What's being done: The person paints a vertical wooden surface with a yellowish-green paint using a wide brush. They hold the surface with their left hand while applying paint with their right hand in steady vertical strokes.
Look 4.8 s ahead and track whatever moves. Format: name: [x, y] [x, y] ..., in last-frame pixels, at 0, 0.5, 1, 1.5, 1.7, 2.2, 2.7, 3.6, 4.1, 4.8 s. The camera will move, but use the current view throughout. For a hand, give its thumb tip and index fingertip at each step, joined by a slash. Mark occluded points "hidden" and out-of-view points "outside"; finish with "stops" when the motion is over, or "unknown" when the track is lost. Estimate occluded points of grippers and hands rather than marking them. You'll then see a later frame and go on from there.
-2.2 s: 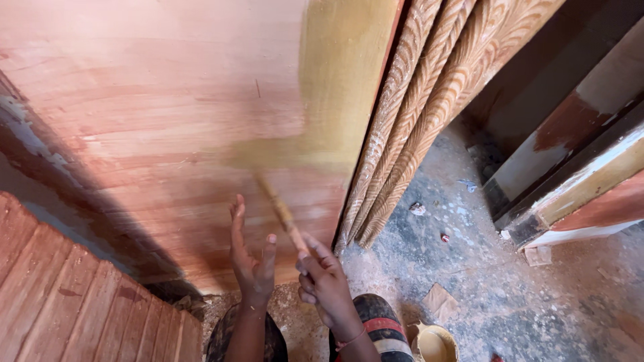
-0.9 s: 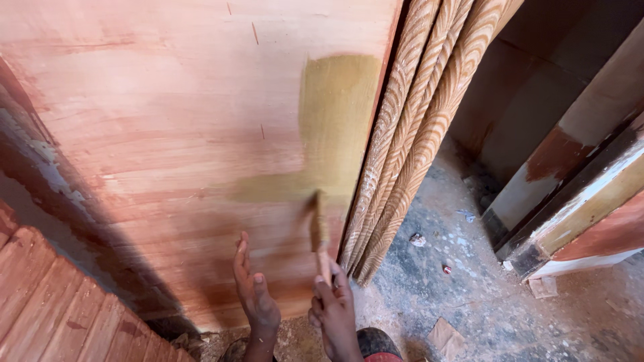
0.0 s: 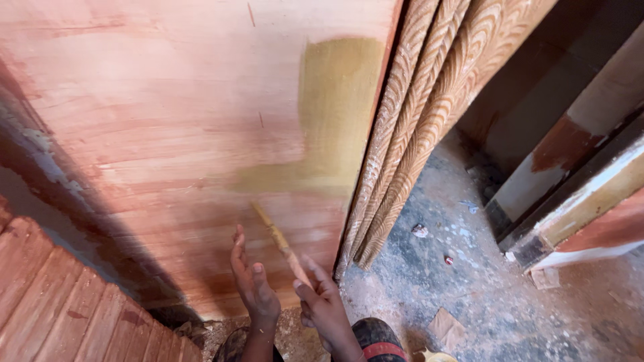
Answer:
wide paintbrush with wooden handle: [281, 242] [324, 227] [356, 222] [293, 233] [348, 225] [290, 232] [313, 231] [289, 240] [318, 232] [303, 237]
right hand: [299, 282]/[303, 257] [319, 271]/[327, 248] [340, 265]/[353, 244] [307, 276]/[307, 252] [340, 265]/[350, 243] [305, 277]/[306, 253] [317, 275]/[320, 249] [308, 280]/[307, 258] [319, 276]/[323, 253] [312, 278]/[314, 257]

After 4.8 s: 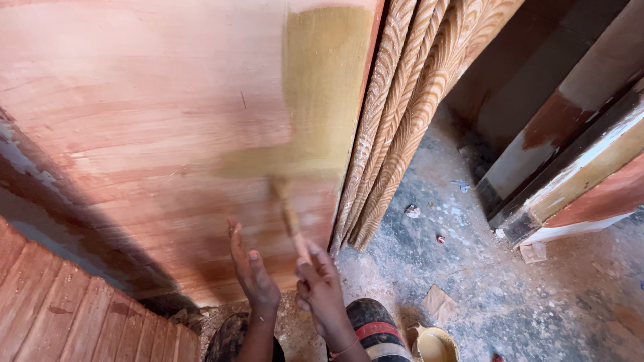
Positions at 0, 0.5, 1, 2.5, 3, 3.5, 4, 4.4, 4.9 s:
wide paintbrush with wooden handle: [291, 220] [340, 211] [351, 211] [309, 217] [354, 208] [309, 217] [277, 226] [358, 205] [324, 216]
left hand: [253, 250]/[239, 223] [250, 249]/[235, 224] [246, 247]/[226, 226] [244, 245]/[221, 230] [248, 248]/[225, 228] [244, 246]/[225, 228] [241, 248]/[225, 229] [245, 247]/[229, 227] [239, 249]/[225, 229]
right hand: [302, 262]/[302, 240] [330, 250]/[339, 232] [333, 252]/[347, 231] [309, 262]/[315, 237] [341, 246]/[349, 229] [312, 259]/[320, 236] [289, 270]/[291, 245] [345, 248]/[355, 226] [317, 255]/[321, 235]

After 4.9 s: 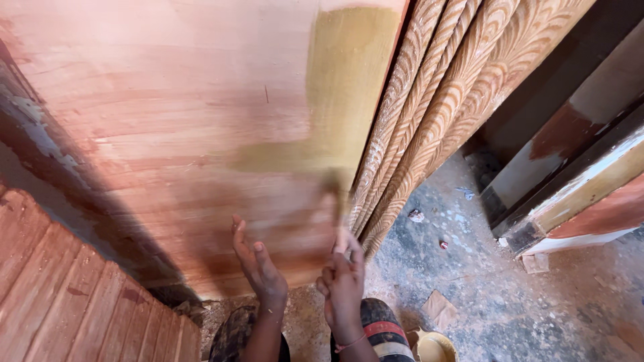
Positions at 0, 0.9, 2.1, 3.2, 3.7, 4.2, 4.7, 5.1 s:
wide paintbrush with wooden handle: [341, 213] [336, 175] [368, 82] [361, 100] [342, 181] [394, 83] [349, 213] [376, 74]
left hand: [258, 240]/[243, 220] [252, 239]/[239, 219] [313, 192]/[290, 142] [279, 211]/[274, 161] [279, 218]/[278, 173] [283, 232]/[283, 187] [281, 238]/[284, 193] [281, 237]/[281, 193]
right hand: [333, 251]/[337, 232] [340, 233]/[351, 208] [378, 161]/[388, 120] [366, 170]/[369, 138] [355, 214]/[343, 195] [403, 154]/[405, 113] [359, 227]/[353, 224] [381, 147]/[380, 106]

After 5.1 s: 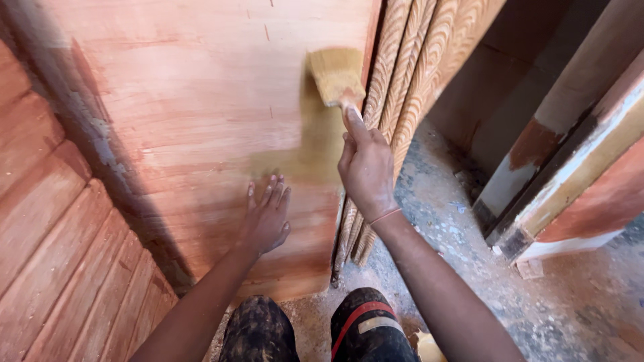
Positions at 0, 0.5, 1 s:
wide paintbrush with wooden handle: [343, 90] [330, 185] [344, 94]
right hand: [351, 138]/[348, 111] [340, 207]/[333, 201] [351, 148]/[353, 121]

